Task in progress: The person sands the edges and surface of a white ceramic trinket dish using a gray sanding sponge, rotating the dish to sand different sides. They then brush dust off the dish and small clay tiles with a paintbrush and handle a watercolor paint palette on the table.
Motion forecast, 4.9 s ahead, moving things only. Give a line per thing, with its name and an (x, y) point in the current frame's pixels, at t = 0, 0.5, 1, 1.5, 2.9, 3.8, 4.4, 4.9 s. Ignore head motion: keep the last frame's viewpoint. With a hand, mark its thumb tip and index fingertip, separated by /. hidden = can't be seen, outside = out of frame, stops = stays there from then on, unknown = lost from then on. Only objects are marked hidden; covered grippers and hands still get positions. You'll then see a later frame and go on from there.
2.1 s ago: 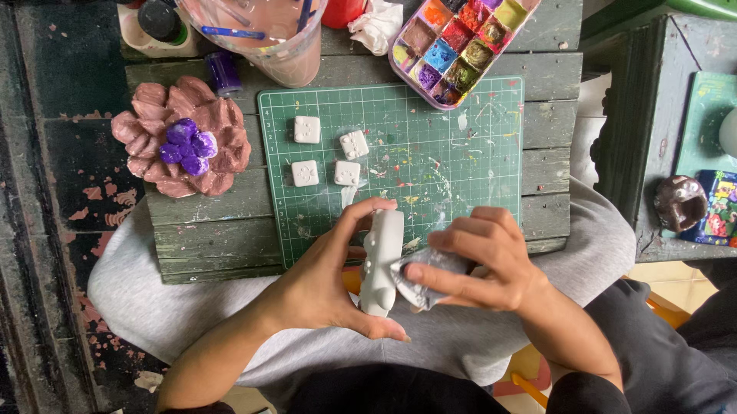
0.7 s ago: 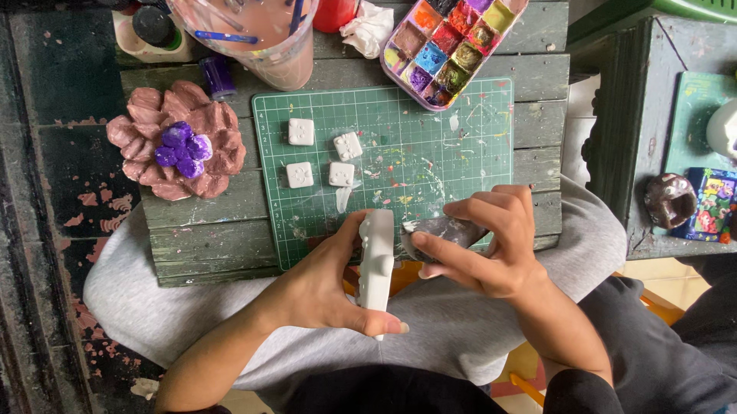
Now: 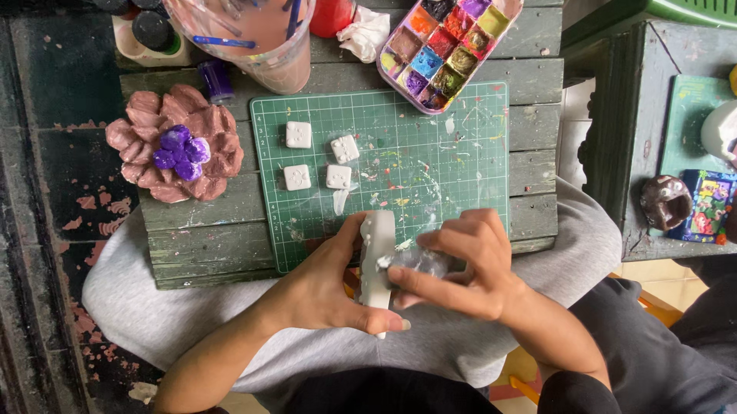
white ceramic trinket dish: (377, 263) (376, 261) (375, 257) (375, 250) (359, 242) stops
gray folded sanding sponge: (417, 266) (427, 261) (452, 223) (428, 241) (429, 274) (416, 289) (415, 287) (412, 281)
left hand: (395, 330)/(384, 218) (390, 322)/(383, 217) (399, 316)/(383, 213) (401, 303)/(372, 209) (387, 303)/(351, 186) (377, 302)/(359, 192) stops
right hand: (396, 299)/(397, 272) (401, 294)/(402, 265) (410, 242)/(420, 223) (407, 255)/(406, 241) (441, 321)/(415, 282) (428, 336)/(403, 302) (428, 331)/(403, 298) (422, 328)/(398, 296)

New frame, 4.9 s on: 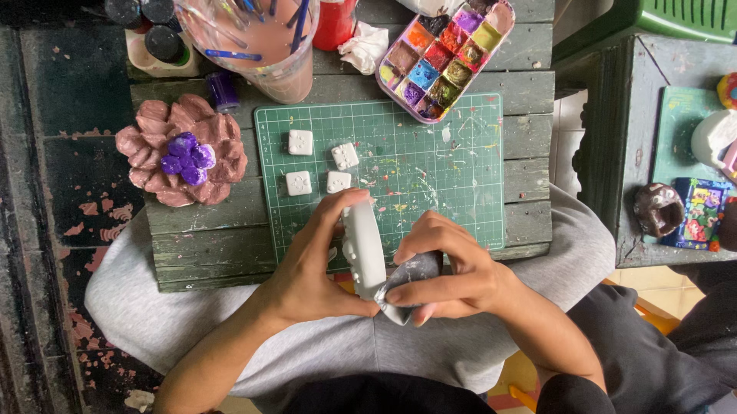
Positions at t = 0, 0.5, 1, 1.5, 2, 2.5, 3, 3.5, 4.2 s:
white ceramic trinket dish: (363, 247) (363, 243) (356, 242) (356, 238) (350, 234) (351, 230) (351, 233) (358, 243) (374, 271)
gray folded sanding sponge: (410, 284) (412, 273) (427, 272) (422, 274) (428, 255) (421, 252) (417, 272) (431, 252) (448, 340)
left hand: (377, 312)/(360, 193) (382, 299)/(359, 186) (370, 286)/(351, 186) (366, 284)/(351, 183) (371, 283)/(345, 175) (375, 276)/(344, 171) (378, 288)/(344, 174) (384, 306)/(356, 185) (394, 343)/(370, 209)
right hand: (419, 330)/(396, 299) (409, 319)/(393, 286) (440, 294)/(414, 270) (421, 308)/(409, 272) (416, 286)/(410, 252) (407, 276)/(403, 247) (401, 297)/(407, 263) (407, 275)/(413, 247) (404, 344)/(438, 300)

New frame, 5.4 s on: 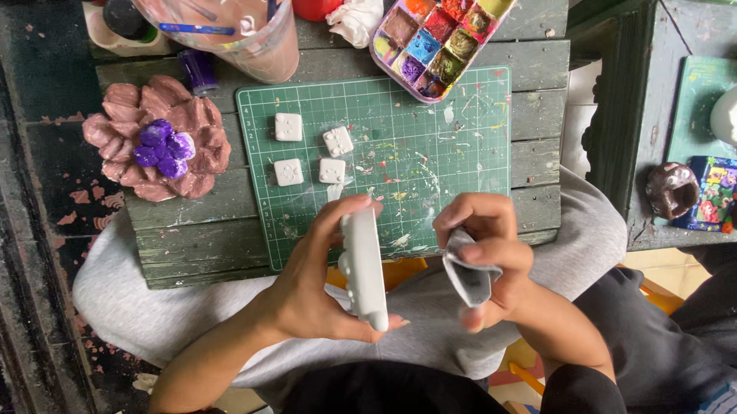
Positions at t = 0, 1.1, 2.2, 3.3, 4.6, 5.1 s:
white ceramic trinket dish: (364, 266) (367, 249) (365, 245) (360, 236) (359, 230) (368, 240)
gray folded sanding sponge: (470, 268) (427, 265) (428, 253) (442, 243) (421, 242) (435, 211)
left hand: (395, 331)/(362, 197) (386, 313)/(360, 186) (388, 305)/(360, 186) (384, 287)/(349, 180) (386, 277)/(349, 169) (381, 305)/(366, 178)
right hand: (467, 325)/(472, 249) (417, 282)/(411, 252) (417, 267)/(422, 248) (428, 253)/(434, 226) (416, 249)/(422, 231) (426, 221)/(433, 196)

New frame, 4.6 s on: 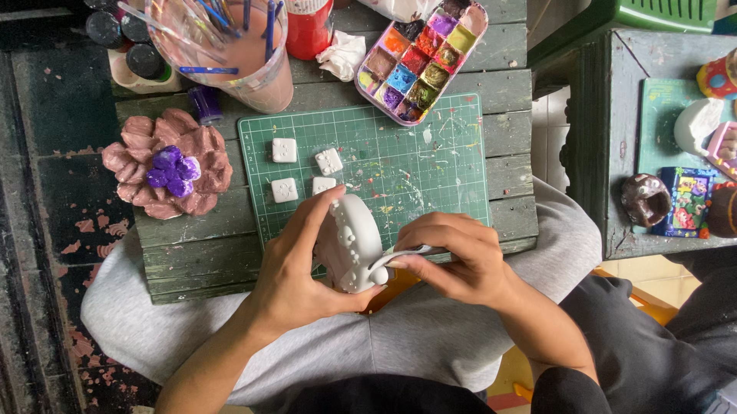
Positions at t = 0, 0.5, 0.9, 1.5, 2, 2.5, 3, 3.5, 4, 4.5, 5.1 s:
white ceramic trinket dish: (350, 243) (359, 253) (359, 256) (358, 256) (356, 252) (358, 259) (357, 262) (360, 274) (364, 276) (364, 278) (371, 285)
gray folded sanding sponge: (409, 253) (421, 224) (413, 236) (410, 230) (407, 252) (409, 225) (402, 255) (407, 245) (413, 251) (409, 259) (412, 223)
left hand: (377, 288)/(339, 187) (374, 315)/(356, 195) (373, 315)/(359, 197) (371, 316)/(359, 197) (371, 312)/(357, 193) (369, 314)/(360, 201) (366, 318)/(363, 206) (359, 323)/(368, 215) (362, 325)/(371, 218) (361, 327)/(371, 223) (364, 334)/(377, 229)
right hand: (404, 259)/(409, 242) (412, 234)/(418, 210) (408, 250)/(409, 227) (405, 246)/(410, 229) (401, 262)/(402, 240) (403, 238)/(409, 220) (396, 270)/(401, 249) (401, 259)/(405, 241) (406, 263)/(409, 241) (403, 275)/(407, 253) (406, 234)/(409, 217)

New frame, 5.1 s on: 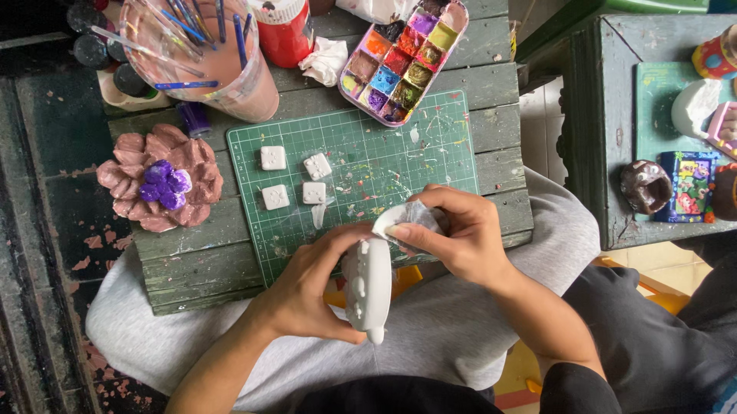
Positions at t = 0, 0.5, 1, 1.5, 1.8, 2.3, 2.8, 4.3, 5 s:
white ceramic trinket dish: (368, 286) (365, 307) (367, 308) (371, 295) (362, 301) (351, 285) (351, 277) (348, 262) (351, 269)
gray folded sanding sponge: (407, 222) (466, 271) (459, 346) (438, 328) (444, 272) (408, 256) (403, 248) (404, 254) (387, 282)
left hand: (365, 336)/(371, 231) (371, 376)/(369, 237) (377, 367)/(369, 244) (377, 339)/(377, 245) (382, 354)/(369, 254) (391, 337)/(367, 226) (368, 342)/(385, 282) (366, 303)/(342, 206) (367, 315)/(349, 212)
right hand: (401, 233)/(403, 216) (458, 282)/(461, 256) (468, 361)/(465, 343) (426, 319)/(418, 302) (427, 290)/(422, 244) (402, 311)/(393, 228) (398, 257)/(384, 224) (401, 262)/(420, 246) (381, 285)/(399, 269)

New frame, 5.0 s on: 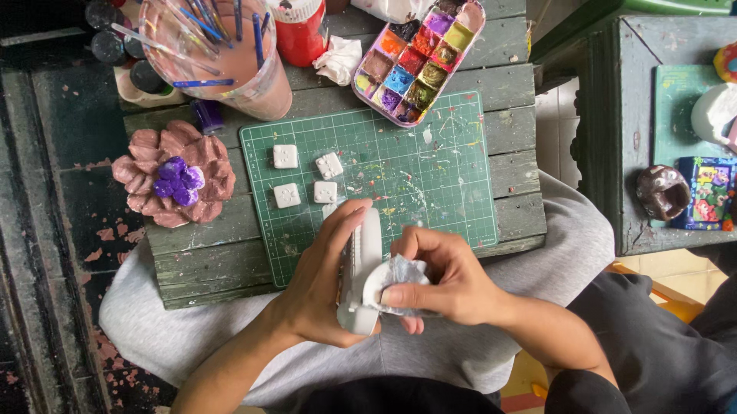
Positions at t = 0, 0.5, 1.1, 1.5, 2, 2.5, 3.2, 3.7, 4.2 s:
white ceramic trinket dish: (359, 269) (363, 270) (364, 288) (363, 289) (364, 271) (363, 256) (355, 254) (343, 242) (344, 239)
gray folded sanding sponge: (396, 284) (400, 275) (409, 238) (406, 243) (395, 287) (402, 274) (437, 280) (449, 233) (418, 191)
left hand: (374, 316)/(360, 212) (374, 317)/(364, 211) (372, 308)/(362, 219) (380, 335)/(363, 223) (377, 318)/(365, 207) (374, 303)/(355, 190) (389, 302)/(337, 190) (344, 295)/(347, 179) (328, 272)/(347, 189)
right hand: (390, 287)/(408, 271) (394, 280)/(414, 268) (403, 243)/(417, 238) (399, 250)/(411, 248) (393, 297)/(408, 279) (398, 288)/(421, 271) (427, 294)/(442, 266) (446, 249)/(435, 240) (415, 198)/(407, 190)

